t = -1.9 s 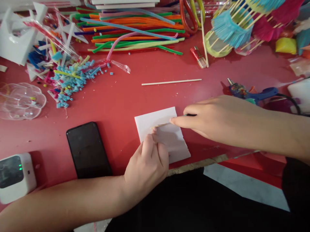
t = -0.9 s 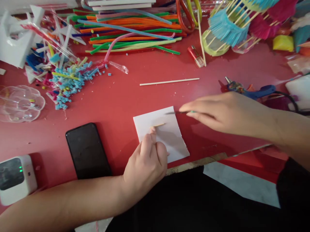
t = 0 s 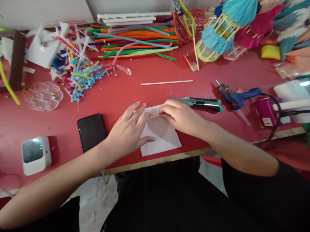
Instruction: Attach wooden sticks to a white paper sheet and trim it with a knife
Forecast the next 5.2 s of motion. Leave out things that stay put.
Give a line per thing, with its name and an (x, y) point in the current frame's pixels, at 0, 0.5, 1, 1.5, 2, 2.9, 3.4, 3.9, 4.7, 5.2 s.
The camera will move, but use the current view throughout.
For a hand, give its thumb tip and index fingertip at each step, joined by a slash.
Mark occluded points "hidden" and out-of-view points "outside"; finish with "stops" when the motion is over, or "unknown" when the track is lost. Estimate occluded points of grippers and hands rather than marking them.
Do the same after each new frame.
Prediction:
black and teal utility knife: (198, 102) (198, 102) (198, 102) (198, 102) (198, 102) (198, 102) (198, 102) (198, 102) (194, 103) (183, 104)
left hand: (151, 139)/(148, 117) (143, 137)/(139, 126) (162, 140)/(157, 127) (163, 139)/(157, 124) (163, 140)/(158, 126) (162, 138)/(155, 123) (162, 137)/(156, 124) (161, 137)/(155, 123) (162, 138)/(154, 127) (161, 138)/(154, 126)
right hand: (162, 113)/(160, 117) (167, 113)/(165, 115) (163, 112)/(160, 116) (164, 111)/(161, 117) (164, 110)/(160, 117) (165, 110)/(162, 112) (165, 109)/(161, 113) (165, 109)/(161, 113) (186, 103)/(185, 94) (185, 102)/(169, 103)

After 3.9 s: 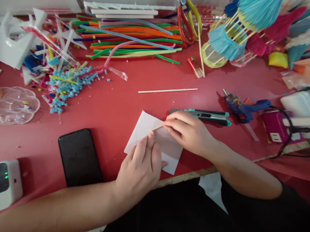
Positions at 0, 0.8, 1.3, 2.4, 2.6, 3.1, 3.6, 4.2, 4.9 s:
black and teal utility knife: (201, 115) (199, 115) (187, 117) (183, 118) (183, 118) (183, 118) (189, 115) (192, 113) (197, 112)
right hand: (168, 126)/(163, 129) (192, 117)/(190, 106) (193, 118)/(173, 119) (183, 121)/(172, 125) (184, 121)/(171, 125) (184, 121)/(172, 124) (190, 120)/(181, 122) (198, 113)/(183, 120) (203, 112)/(185, 118)

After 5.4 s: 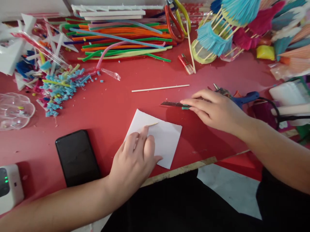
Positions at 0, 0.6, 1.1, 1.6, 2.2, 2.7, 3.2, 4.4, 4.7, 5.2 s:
white square paper sheet: (152, 138) (152, 138) (152, 141) (152, 98) (145, 104) (147, 137) (145, 140) (149, 138) stops
short wooden stick: (153, 124) (148, 128) (166, 115) (188, 94) (175, 103) (172, 101) (165, 110) stops
long wooden stick: (161, 88) (161, 88) (161, 88) (161, 88) (161, 88) (161, 88) (160, 89) (160, 129) stops
left hand: (156, 153)/(147, 139) (140, 128)/(140, 129) (142, 138)/(147, 120) (123, 109)/(124, 96) (117, 105)/(110, 89) (128, 124)/(129, 109) (138, 146)/(148, 130) (155, 160)/(147, 143) (157, 162)/(147, 143) (158, 160)/(150, 142)
right hand: (195, 106)/(182, 103) (152, 129)/(152, 128) (171, 119)/(173, 121) (186, 105)/(192, 108) (177, 111)/(181, 112) (178, 105)/(178, 108) (184, 92)/(180, 92) (180, 127)/(170, 130) (178, 126)/(170, 129) (177, 126)/(171, 130)

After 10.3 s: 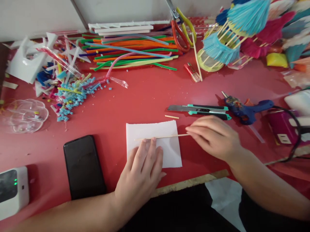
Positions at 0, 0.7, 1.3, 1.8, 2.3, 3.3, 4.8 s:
black and teal utility knife: (200, 110) (200, 110) (200, 110) (200, 110) (200, 110) (190, 122) (176, 136)
right hand: (192, 132)/(186, 132) (187, 137)/(182, 135) (188, 137)/(182, 138) (189, 138)/(183, 138) (188, 138)/(183, 138) (197, 124)/(183, 119) (181, 139)/(164, 136)

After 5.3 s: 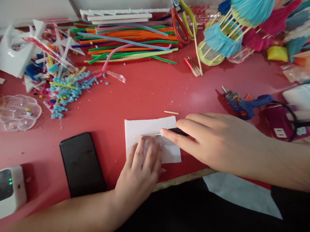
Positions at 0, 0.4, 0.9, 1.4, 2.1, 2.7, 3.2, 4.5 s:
black and teal utility knife: (176, 132) (180, 131) (187, 130) (198, 128) (218, 129) (194, 131) (198, 132) hidden
right hand: (182, 135)/(164, 131) (188, 132)/(168, 131) (195, 131)/(174, 130) (214, 128)/(186, 129) (231, 132)/(204, 129) (203, 131)/(179, 131) (192, 134)/(186, 128) unknown

